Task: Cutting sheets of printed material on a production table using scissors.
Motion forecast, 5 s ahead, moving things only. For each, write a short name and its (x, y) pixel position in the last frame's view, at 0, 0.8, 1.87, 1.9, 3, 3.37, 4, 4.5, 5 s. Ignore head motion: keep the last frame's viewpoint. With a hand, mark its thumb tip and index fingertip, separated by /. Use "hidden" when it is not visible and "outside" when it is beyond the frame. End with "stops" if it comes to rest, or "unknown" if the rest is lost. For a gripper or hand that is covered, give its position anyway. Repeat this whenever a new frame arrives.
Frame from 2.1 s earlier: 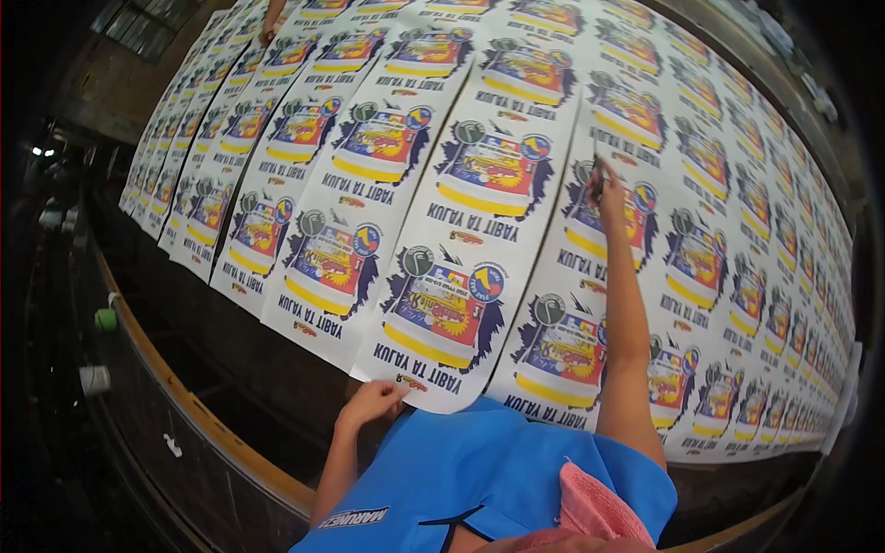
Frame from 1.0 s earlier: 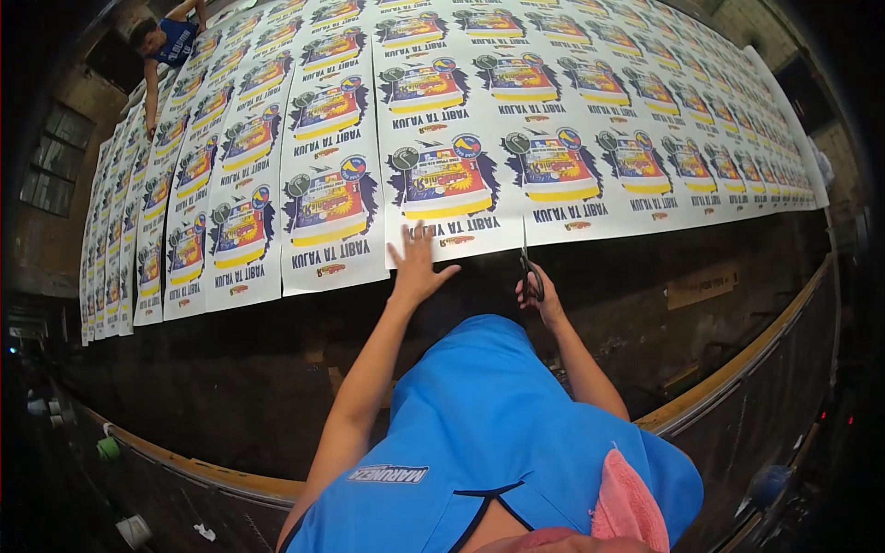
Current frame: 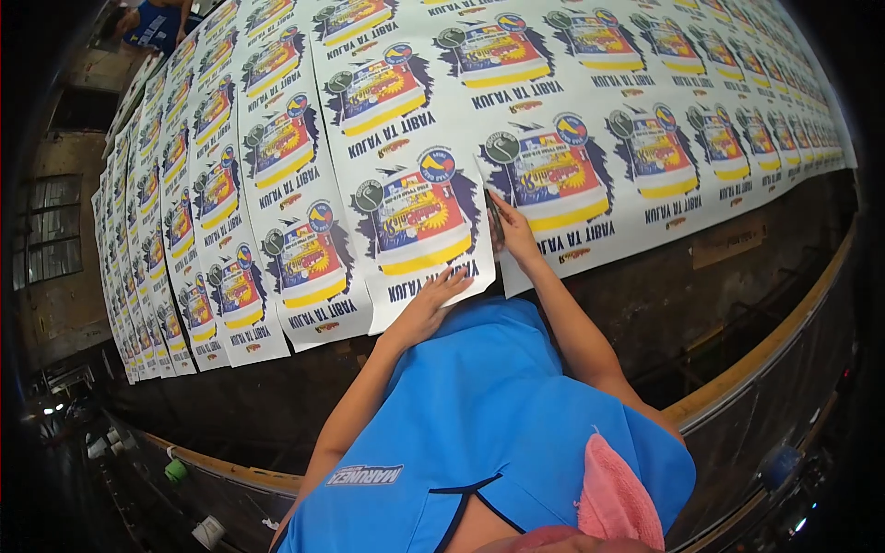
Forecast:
black-handled scissors: (494, 216) (430, 25) (615, 212) (615, 224) (640, 253) (610, 166) (529, 15) (539, 3) (721, 146)
left hand: (450, 308)/(473, 279) (430, 298)/(441, 283) (484, 280)/(448, 252) (482, 281)/(445, 255) (599, 265)/(620, 241) (598, 274)/(622, 247) (607, 271)/(622, 244) (606, 249)/(597, 233) (571, 242)/(532, 220)
right hand: (493, 213)/(492, 193) (432, 17)/(429, 13) (628, 202)/(609, 200) (629, 225)/(611, 221) (644, 259)/(635, 241) (608, 167)/(606, 148) (527, 7)/(521, 8) outside (720, 142)/(719, 133)

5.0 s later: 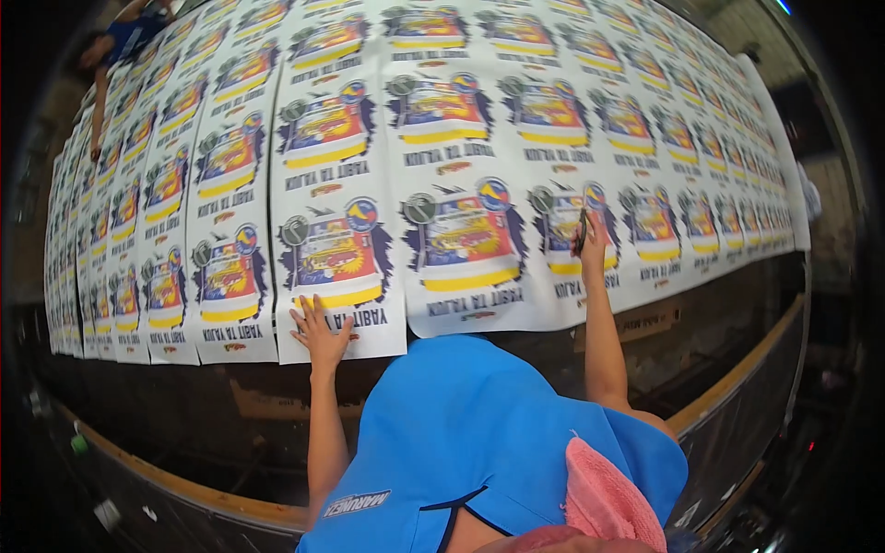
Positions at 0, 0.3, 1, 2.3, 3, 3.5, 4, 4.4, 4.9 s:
black-handled scissors: (581, 229) (599, 316) (552, 337) (491, 87) (522, 108) (638, 277) (624, 315) (643, 314) (619, 220)
left hand: (352, 321)/(317, 296) (402, 308)/(369, 279) (504, 322)/(520, 288) (497, 346)/(524, 309) (516, 301)/(490, 274) (516, 300)/(475, 265) (610, 311)/(607, 270) (607, 302)/(626, 277) (610, 309)/(627, 282)
right hand: (578, 225)/(584, 214) (603, 319)/(596, 309) (554, 346)/(548, 328) (495, 79)/(488, 71) (522, 103)/(515, 95) (649, 278)/(631, 280) (626, 322)/(618, 307) (646, 314)/(636, 299) (621, 217)/(613, 204)

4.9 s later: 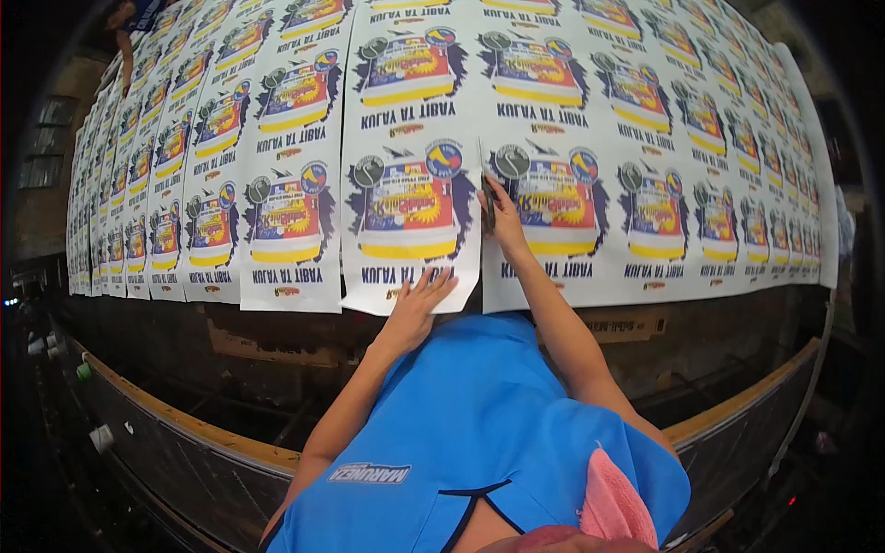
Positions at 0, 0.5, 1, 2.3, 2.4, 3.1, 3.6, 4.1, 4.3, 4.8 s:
black-handled scissors: (488, 196) (467, 74) outside (610, 318) (608, 314) (617, 290) (607, 165) (570, 51) (574, 15) (622, 88)
left hand: (426, 308)/(455, 278) (431, 293)/(439, 274) (433, 305)/(438, 279) (546, 288)/(539, 248) (573, 303)/(576, 261) (575, 297)/(602, 276) (568, 308)/(598, 281) (574, 295)/(576, 284) (577, 293)/(579, 284) (580, 268)/(553, 235)
right hand: (483, 193)/(487, 176) (474, 66)/(479, 57) outside (610, 334)/(608, 310) (607, 327)/(605, 303) (620, 287)/(614, 267) (606, 157)/(601, 147) (574, 42)/(570, 37) (566, 5)/(562, 5) (624, 88)/(620, 74)

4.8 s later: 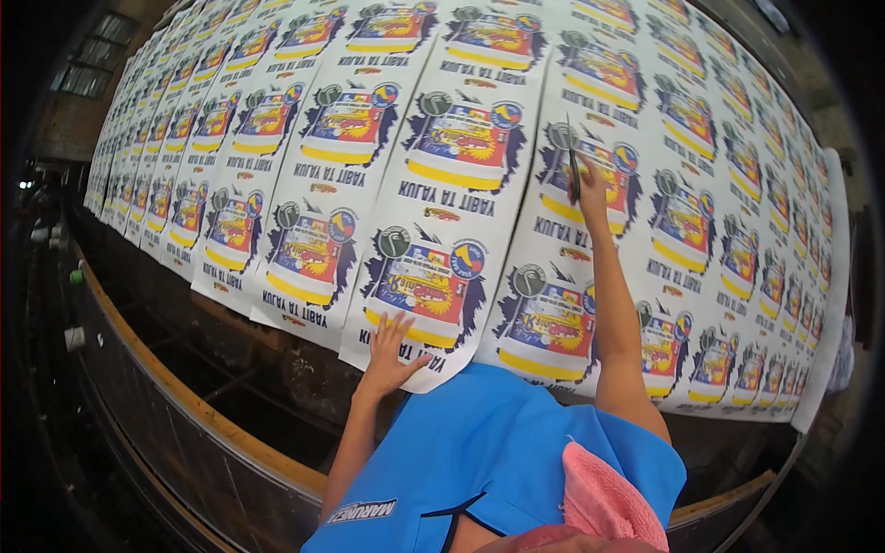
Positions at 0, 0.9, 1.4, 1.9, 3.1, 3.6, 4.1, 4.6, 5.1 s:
black-handled scissors: (573, 169) (574, 417) (571, 419) (577, 428) (614, 308) (635, 174) (652, 103) (690, 295) (652, 423)
left hand: (429, 359)/(413, 319) (515, 389)/(503, 348) (543, 408)/(567, 377) (559, 400)/(587, 384) (545, 419)/(565, 405) (550, 416)/(556, 405) (553, 415)/(551, 406) (562, 371)/(546, 337) (590, 392)/(581, 357)
right hand: (573, 170)/(576, 151) (578, 430)/(571, 411) (562, 427)/(572, 409) (570, 443)/(577, 418) (615, 306)/(619, 288) (643, 165)/(641, 155) (649, 96)/(648, 93) (690, 299)/(693, 284) (657, 427)/(651, 417)

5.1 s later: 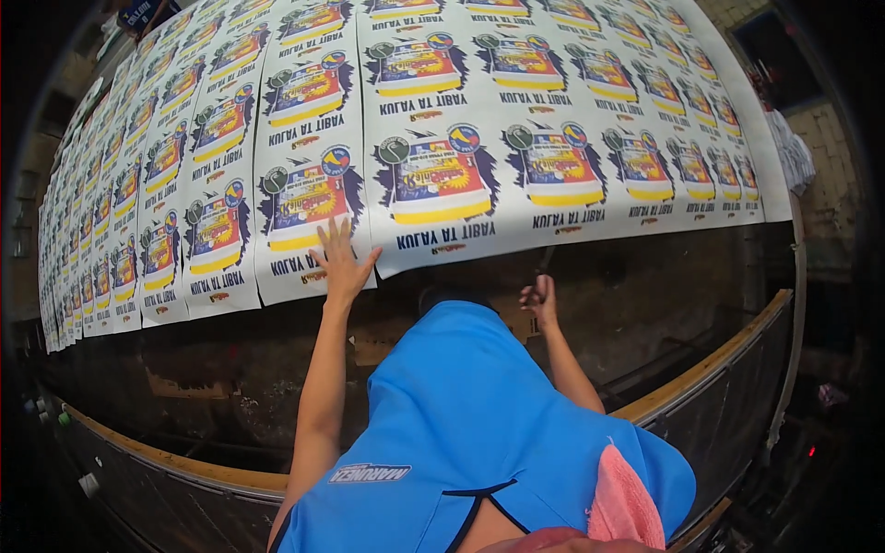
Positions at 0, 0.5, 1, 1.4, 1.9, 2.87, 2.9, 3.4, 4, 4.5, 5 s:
black-handled scissors: (541, 276) (531, 278) (513, 202) (485, 117) (449, 32) (655, 191) (660, 205) (605, 254) (623, 254) (635, 248) (601, 164)
left hand: (383, 252)/(346, 220) (486, 261)/(501, 227) (480, 262)/(503, 236) (479, 252)/(495, 236) (474, 248)/(484, 235) (503, 225)/(475, 194) (504, 228)/(476, 196) (488, 226)/(465, 190) (558, 215)/(536, 176) (600, 230)/(611, 212) (599, 232)/(611, 214)
right hand: (548, 276)/(538, 272) (526, 286)/(527, 264) (511, 200)/(510, 182) (482, 115)/(478, 104) (450, 19)/(446, 21) (654, 180)/(651, 171) (661, 195)/(658, 188) (610, 257)/(599, 248) (629, 266)/(617, 251) (637, 245)/(628, 232) (601, 158)/(594, 148)

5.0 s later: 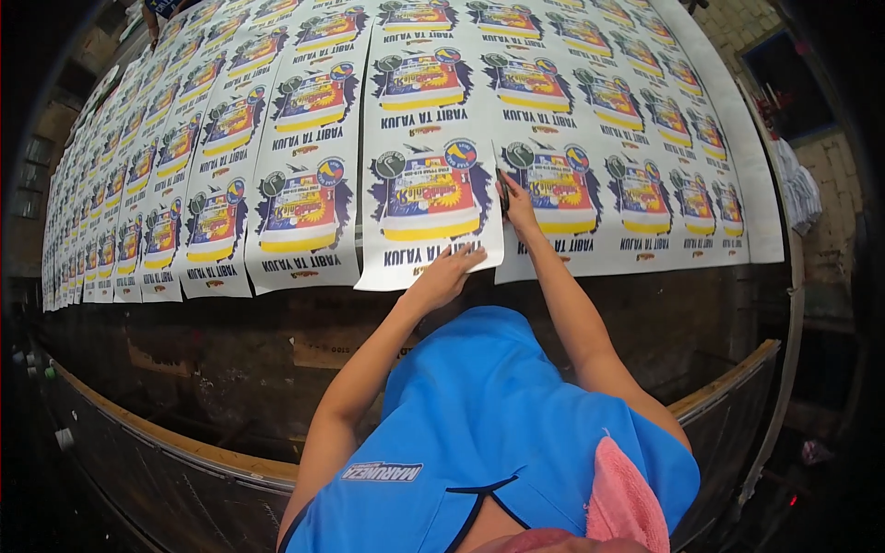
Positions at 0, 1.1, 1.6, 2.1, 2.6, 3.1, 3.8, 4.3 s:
black-handled scissors: (502, 191) (465, 23) (599, 156) (613, 292) (622, 286) (617, 237) (578, 105) (549, 35)
left hand: (463, 272)/(484, 252) (466, 270)/(468, 260) (472, 254)/(444, 222) unknown
right hand: (498, 184)/(497, 173) (464, 19)/(465, 18) (600, 152)/(594, 147) (616, 299)/(611, 289) (626, 293)/(620, 275) (620, 233)/(614, 219) (578, 97)/(572, 92) (551, 30)/(544, 28)

